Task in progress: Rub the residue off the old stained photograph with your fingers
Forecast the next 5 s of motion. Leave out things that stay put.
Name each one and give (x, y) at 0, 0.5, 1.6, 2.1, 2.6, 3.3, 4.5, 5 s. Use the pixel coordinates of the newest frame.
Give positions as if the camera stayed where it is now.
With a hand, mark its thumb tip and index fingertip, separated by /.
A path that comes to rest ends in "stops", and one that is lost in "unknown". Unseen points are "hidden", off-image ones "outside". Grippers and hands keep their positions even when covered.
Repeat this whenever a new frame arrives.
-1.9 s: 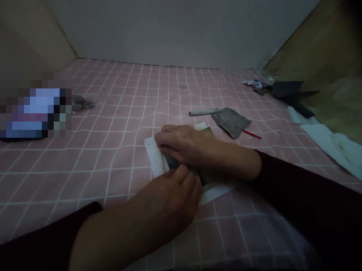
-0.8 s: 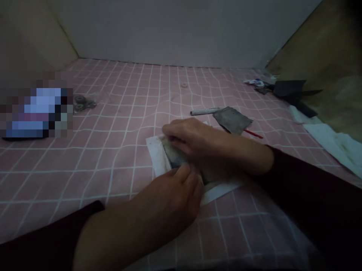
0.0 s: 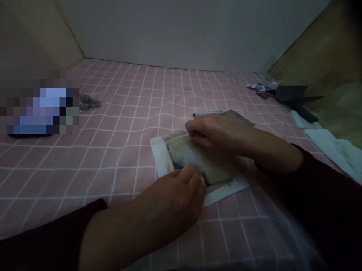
left hand: (192, 194)/(200, 184) (191, 195)/(197, 183) (190, 200)/(197, 192) (198, 198)/(201, 187) (197, 196)/(199, 187) (198, 196)/(199, 187) (191, 201)/(194, 193) (188, 202)/(190, 195)
right hand: (188, 141)/(192, 146) (189, 152)/(193, 158) (183, 154)/(190, 161) (191, 150)/(195, 157) (184, 154)/(189, 161) (188, 157)/(192, 164) (186, 146)/(187, 143) (187, 139)/(189, 137)

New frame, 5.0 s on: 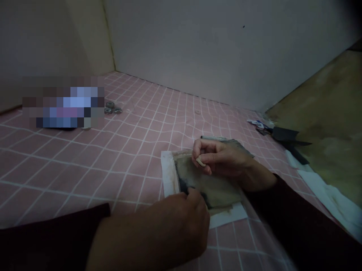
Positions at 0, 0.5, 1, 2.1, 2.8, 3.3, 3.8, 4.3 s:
left hand: (191, 222)/(192, 215) (190, 221)/(189, 217) (193, 223)/(190, 221) (188, 226)/(184, 219) (190, 227)/(187, 219) (196, 224)/(198, 211) (200, 223)/(200, 209) (199, 222)/(197, 210)
right hand: (199, 159)/(200, 157) (197, 156)/(194, 155) (189, 166)/(192, 169) (192, 176)/(199, 180) (191, 177)/(199, 182) (193, 178)/(199, 183) (192, 176)/(199, 181) (188, 173)/(194, 181)

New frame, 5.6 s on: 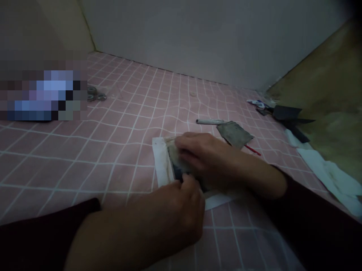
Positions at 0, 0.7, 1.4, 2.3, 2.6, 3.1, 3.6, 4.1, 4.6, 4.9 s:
left hand: (195, 207)/(196, 194) (195, 205)/(194, 194) (199, 208)/(199, 193) (199, 206)/(198, 194) (197, 204)/(197, 194) (199, 206)/(199, 195) (195, 211)/(197, 193) (197, 213)/(200, 192) (193, 210)/(197, 195) (188, 211)/(190, 198)
right hand: (185, 153)/(189, 160) (186, 150)/(188, 156) (187, 143)/(188, 149) (184, 148)/(187, 155) (179, 145)/(180, 153) (185, 141)/(186, 147) (186, 158)/(191, 164) (194, 158)/(199, 160) (197, 148)/(200, 149) (192, 151)/(194, 149)

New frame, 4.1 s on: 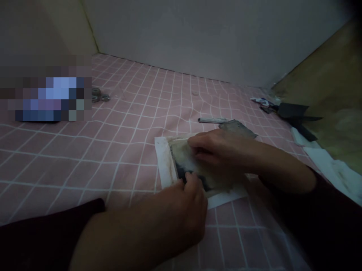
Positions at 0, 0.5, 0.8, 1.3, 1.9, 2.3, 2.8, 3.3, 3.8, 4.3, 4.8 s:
left hand: (199, 212)/(202, 191) (196, 209)/(200, 194) (190, 209)/(193, 197) (188, 207)/(187, 201) (184, 207)/(184, 201) (190, 209)/(188, 202) (197, 208)/(200, 192) (196, 206)/(196, 193) (195, 213)/(199, 191) (195, 214)/(202, 193) (196, 206)/(200, 191)
right hand: (196, 157)/(201, 159) (199, 147)/(202, 148) (193, 150)/(196, 148) (199, 143)/(198, 140) (196, 148)/(197, 142) (200, 147)/(201, 147) (193, 156)/(195, 159) (197, 163)/(204, 167) (193, 160)/(200, 166) (208, 158)/(215, 165) (200, 162)/(204, 170)

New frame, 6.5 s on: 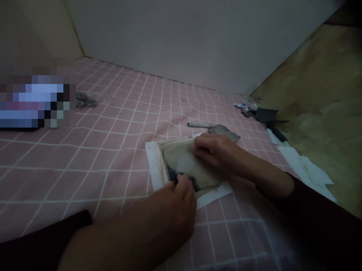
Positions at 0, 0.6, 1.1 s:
right hand: (191, 154)/(195, 160) (179, 156)/(182, 163) (184, 151)/(189, 157)

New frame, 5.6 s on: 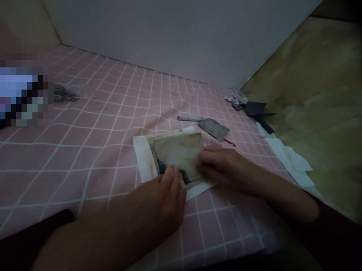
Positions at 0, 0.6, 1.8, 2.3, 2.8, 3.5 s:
right hand: (200, 167)/(204, 173) (195, 165)/(200, 172) (206, 168)/(211, 175) (203, 173)/(207, 180) (197, 176)/(199, 184) (193, 166)/(196, 173)

